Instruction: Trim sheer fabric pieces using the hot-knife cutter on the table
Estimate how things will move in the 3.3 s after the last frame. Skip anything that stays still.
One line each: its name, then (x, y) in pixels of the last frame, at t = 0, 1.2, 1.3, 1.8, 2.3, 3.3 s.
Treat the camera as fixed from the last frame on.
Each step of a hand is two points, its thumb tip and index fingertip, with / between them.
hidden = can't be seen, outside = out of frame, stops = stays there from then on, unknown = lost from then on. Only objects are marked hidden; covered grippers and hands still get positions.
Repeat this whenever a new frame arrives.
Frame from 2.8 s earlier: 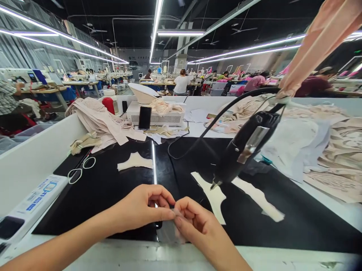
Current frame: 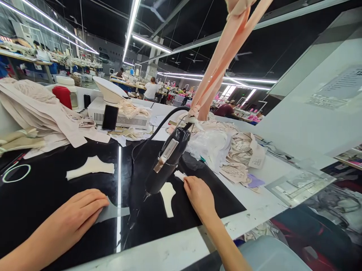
sheer translucent fabric piece: hidden (203, 179) (206, 179) (204, 184) (218, 194) (107, 213)
left hand: (100, 213)/(109, 205) (102, 212)/(109, 204) (101, 212)/(109, 203) (101, 213)/(109, 204) (102, 212)/(109, 203) (105, 198)/(100, 205)
right hand: (180, 182)/(182, 178) (204, 171)/(204, 170) (207, 172)/(207, 171) (204, 175)/(205, 174) (222, 184)/(217, 185) (110, 200)/(109, 206)

